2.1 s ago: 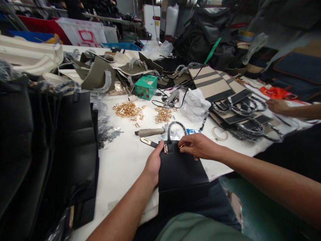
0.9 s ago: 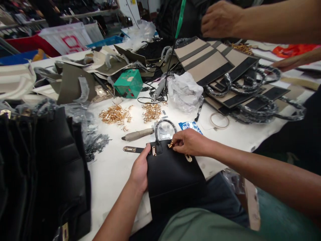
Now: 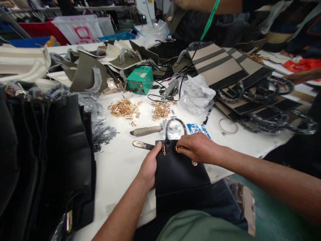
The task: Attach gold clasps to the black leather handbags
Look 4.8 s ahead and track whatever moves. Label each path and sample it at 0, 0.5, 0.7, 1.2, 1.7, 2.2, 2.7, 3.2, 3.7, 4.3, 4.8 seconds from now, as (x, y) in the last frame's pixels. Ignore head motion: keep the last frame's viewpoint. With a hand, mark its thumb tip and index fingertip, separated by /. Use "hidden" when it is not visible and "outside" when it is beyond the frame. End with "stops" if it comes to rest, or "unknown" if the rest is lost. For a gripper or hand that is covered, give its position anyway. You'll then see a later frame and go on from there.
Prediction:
black leather handbag: (181, 174) (181, 174) (180, 176) (178, 181) (179, 180) (173, 167) (178, 189) (185, 169) (176, 194) (183, 179) (181, 177)
gold turn-lock clasp: (177, 148) (177, 149) (174, 148) (176, 156) (177, 155) (178, 153) (179, 151) stops
small gold clasp: hidden hidden hidden hidden hidden (127, 122) (130, 148) (189, 205) (187, 189) (219, 146) (210, 149)
left hand: (163, 145)/(172, 144) (163, 144)/(175, 146) (162, 144)/(174, 146) (157, 148)/(174, 149) (155, 147)/(168, 145) (156, 147)/(169, 142) (152, 148)/(168, 148) (155, 147)/(173, 149) (155, 147)/(172, 152) (157, 147)/(176, 147) (157, 146)/(175, 146)
right hand: (179, 150)/(179, 150) (179, 150)/(177, 151) (177, 150)/(176, 152) (183, 160)/(176, 154) (129, 133)/(128, 130) (130, 130)/(131, 125) (140, 149)/(130, 145) (181, 169)/(171, 178) (185, 189)/(176, 166) (213, 151)/(207, 145) (212, 153)/(210, 149)

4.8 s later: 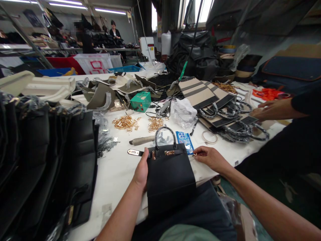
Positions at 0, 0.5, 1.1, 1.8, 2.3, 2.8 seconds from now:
black leather handbag: (170, 175) (165, 184) (170, 179) (172, 176) stops
small gold clasp: (194, 154) (160, 166) (181, 148) (183, 151) (183, 152) (179, 153)
left hand: (151, 149)/(166, 151) (150, 150)/(165, 150) (159, 157)/(164, 153) stops
right hand: (196, 157)/(194, 154) (163, 170)/(161, 169) (183, 151)/(183, 150) (185, 154)/(183, 152) (183, 155)/(182, 154) (181, 155)/(181, 156)

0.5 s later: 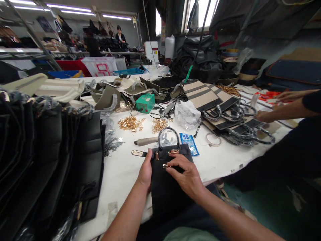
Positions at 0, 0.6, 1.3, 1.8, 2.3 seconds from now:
black leather handbag: (170, 184) (174, 179) (176, 177) stops
small gold clasp: (165, 165) (185, 149) (187, 152) (186, 153) (183, 154)
left hand: (155, 150)/(169, 151) (163, 157)/(168, 154) stops
right hand: (168, 170)/(166, 169) (187, 152)/(187, 151) (188, 155)/(187, 154) (187, 156)/(185, 155) (184, 156)/(185, 157)

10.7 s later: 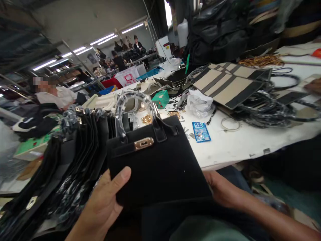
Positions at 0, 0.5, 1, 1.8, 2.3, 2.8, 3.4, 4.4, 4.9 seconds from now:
black leather handbag: (158, 167) (169, 171) (173, 171) (171, 164) (169, 163) (166, 165) (165, 168) (166, 164) (163, 167)
small gold clasp: hidden hidden hidden hidden (154, 120) (153, 146) (158, 155) (156, 157) (156, 158)
left hand: (126, 164)/(130, 150) (157, 168)/(159, 163) (166, 161)/(165, 157) (151, 155)/(159, 155) (150, 155)/(158, 155) (149, 156)/(157, 154) (147, 158)/(155, 155) (147, 159)/(160, 159) (147, 159)/(159, 166)
right hand: (192, 191)/(190, 193) (203, 178)/(198, 170) (172, 158)/(172, 159) (154, 123)/(155, 123) (153, 122)/(157, 122) (154, 144)/(156, 146) (159, 158)/(162, 162) (156, 160)/(160, 164) (157, 160)/(155, 158)

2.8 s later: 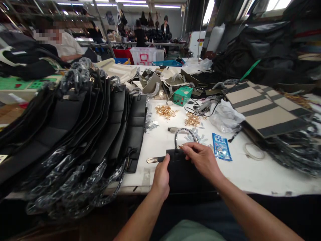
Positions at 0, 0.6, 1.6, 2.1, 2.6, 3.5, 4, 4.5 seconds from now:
black leather handbag: (187, 173) (183, 175) (188, 173) (185, 175) (184, 175) (184, 178) (192, 173) (190, 166)
small gold clasp: (180, 147) (181, 159) (175, 159) (176, 161) (176, 160) (176, 159) (175, 160) hidden
left hand: (168, 155)/(174, 156) (166, 157)/(171, 155) (168, 159)/(177, 163) (168, 159)/(176, 171) (168, 160)/(174, 176) (169, 160)/(178, 173) (167, 157)/(174, 164) (172, 156)/(174, 157)
right hand: (184, 146)/(182, 148) (183, 163)/(184, 168) (175, 163)/(178, 169) (177, 163)/(175, 160) (177, 162)/(174, 161) (177, 160)/(179, 160) (180, 124)/(182, 128) (171, 117)/(173, 115)

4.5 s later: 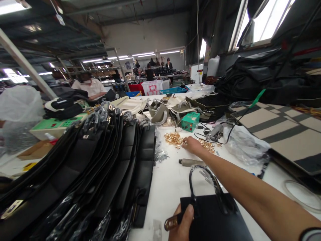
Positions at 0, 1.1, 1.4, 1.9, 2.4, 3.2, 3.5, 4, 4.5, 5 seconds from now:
black leather handbag: (216, 222) (224, 237) (218, 235) (218, 233) (219, 235) (218, 234) (220, 235) (220, 233) (220, 235) (221, 237)
small gold clasp: (182, 143) (246, 200) hidden hidden hidden (234, 201) (236, 203) (234, 203) (227, 202) (227, 201)
left hand: (189, 205)/(191, 203) (196, 203)/(198, 198) (187, 197)/(194, 197) (185, 198)/(189, 197) (186, 198)/(189, 196) (185, 198)/(187, 196) (194, 200)/(195, 197) (196, 199)/(194, 193) (195, 198)/(195, 192) (194, 202)/(196, 198)
right hand: (182, 146)/(184, 143) (242, 207)/(243, 189) (230, 196)/(226, 182) (223, 191)/(218, 184) (235, 197)/(229, 188) (235, 208)/(230, 201) (235, 208)/(232, 201) (237, 210)/(233, 205) (231, 206)/(226, 203) (232, 208)/(227, 206)

